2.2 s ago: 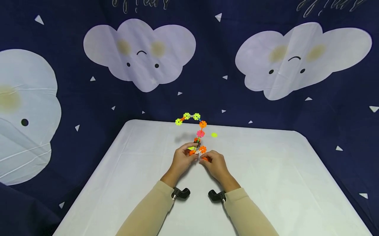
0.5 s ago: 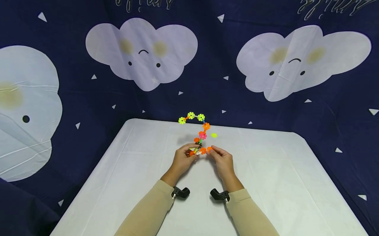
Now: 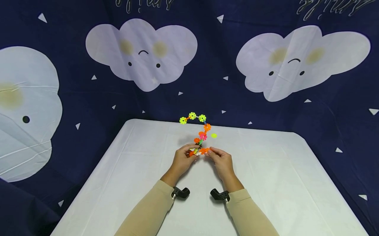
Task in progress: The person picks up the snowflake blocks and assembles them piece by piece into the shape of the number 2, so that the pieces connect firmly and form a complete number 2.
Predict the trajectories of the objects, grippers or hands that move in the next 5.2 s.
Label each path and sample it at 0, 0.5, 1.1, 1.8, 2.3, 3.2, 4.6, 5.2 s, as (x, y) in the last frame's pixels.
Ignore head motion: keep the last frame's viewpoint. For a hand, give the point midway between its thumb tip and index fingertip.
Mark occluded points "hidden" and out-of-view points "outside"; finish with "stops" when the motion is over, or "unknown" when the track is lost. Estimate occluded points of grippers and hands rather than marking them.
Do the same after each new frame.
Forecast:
multicolored snowflake block chain: (204, 136) (207, 141) (205, 137) (195, 130) (196, 130) (196, 132) (203, 136) (204, 136)
orange snowflake block: (207, 150) (208, 153) (209, 152) (204, 143) (205, 143) (205, 145) (209, 150) (209, 151)
left hand: (199, 151) (200, 154) (199, 152) (194, 146) (194, 147) (195, 147) (199, 151) (200, 152)
right hand: (210, 150) (210, 153) (213, 149) (193, 154) (194, 155) (213, 149) (217, 147) (217, 148)

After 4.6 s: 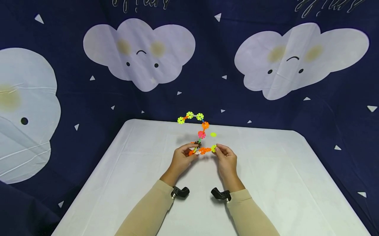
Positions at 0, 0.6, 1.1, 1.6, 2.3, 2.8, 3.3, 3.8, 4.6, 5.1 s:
multicolored snowflake block chain: (202, 135) (203, 136) (205, 138) (198, 132) (193, 129) (194, 130) (195, 131) (199, 132) stops
orange snowflake block: (208, 149) (209, 151) (209, 151) (206, 146) (202, 142) (203, 143) (203, 144) (207, 146) stops
yellow snowflake block: (214, 149) (213, 149) (213, 150) (211, 144) (206, 139) (207, 140) (208, 142) (211, 145) stops
orange snowflake block: (194, 142) (194, 142) (194, 142) hidden hidden (195, 156) (208, 154) (215, 149) stops
left hand: (198, 151) (200, 152) (200, 153) (197, 148) (193, 145) (194, 146) (194, 147) (197, 149) stops
right hand: (217, 147) (216, 147) (216, 147) (217, 146) (192, 153) (194, 157) (207, 149) (214, 149) stops

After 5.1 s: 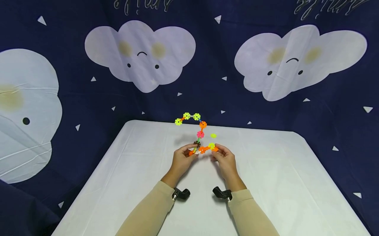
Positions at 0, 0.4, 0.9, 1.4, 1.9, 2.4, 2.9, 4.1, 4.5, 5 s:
yellow snowflake block: (213, 136) (213, 136) (213, 136) (213, 136) (213, 136) (213, 136) (213, 136) (212, 142) (222, 145) (221, 146)
right hand: (214, 149) (216, 148) (221, 146) (219, 146) (219, 147) (218, 148) (217, 150) (214, 142) (223, 145) (222, 146)

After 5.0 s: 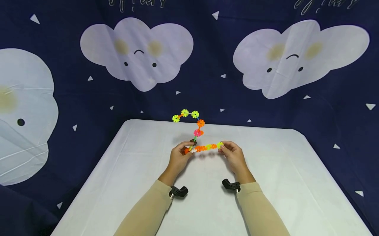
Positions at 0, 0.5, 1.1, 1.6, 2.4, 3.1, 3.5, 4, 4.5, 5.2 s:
multicolored snowflake block chain: (197, 133) (198, 133) (201, 135) (206, 139) (188, 128) (190, 128) (190, 128) (189, 128) (193, 130) (196, 132)
orange snowflake block: (204, 148) (204, 148) (205, 149) (208, 151) (199, 141) (200, 141) (200, 142) (199, 141) (202, 144) (202, 146)
yellow snowflake block: (208, 147) (209, 148) (210, 148) (212, 149) (204, 138) (205, 139) (205, 139) (204, 139) (206, 143) (207, 145)
orange snowflake block: (214, 146) (214, 147) (216, 147) (216, 148) (208, 136) (210, 138) (209, 138) (208, 137) (211, 141) (212, 145)
yellow snowflake block: (220, 145) (220, 145) (220, 146) (221, 146) (213, 135) (214, 136) (214, 136) (213, 135) (216, 140) (216, 144)
orange snowflake block: (201, 132) (201, 132) (201, 132) (201, 132) (201, 132) hidden hidden (220, 140) (221, 140) (220, 144)
right hand: (221, 145) (222, 144) (221, 145) (222, 145) (209, 137) (201, 141) (200, 141) (220, 138) (223, 140) (222, 144)

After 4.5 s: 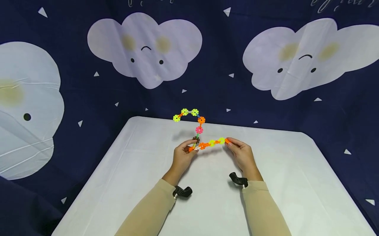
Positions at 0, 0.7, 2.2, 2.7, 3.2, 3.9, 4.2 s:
multicolored snowflake block chain: (199, 130) (201, 131) (206, 139) (206, 138) (203, 134) (202, 131) (202, 130)
orange snowflake block: (207, 144) (208, 146) (206, 153) (206, 151) (206, 149) stops
yellow snowflake block: (212, 143) (213, 145) (211, 152) (211, 150) (211, 149) (211, 146) (210, 146)
orange snowflake block: (217, 142) (217, 145) (216, 152) (216, 150) (215, 151) (216, 147) (215, 147)
yellow snowflake block: (222, 140) (222, 145) (221, 151) (221, 150) (220, 152) (221, 147) (221, 147)
orange snowflake block: (227, 141) (226, 145) (226, 151) (226, 150) (224, 154) (226, 149) (226, 149)
right hand: (229, 141) (227, 145) (226, 150) (226, 150) (224, 153) (227, 148) (227, 148)

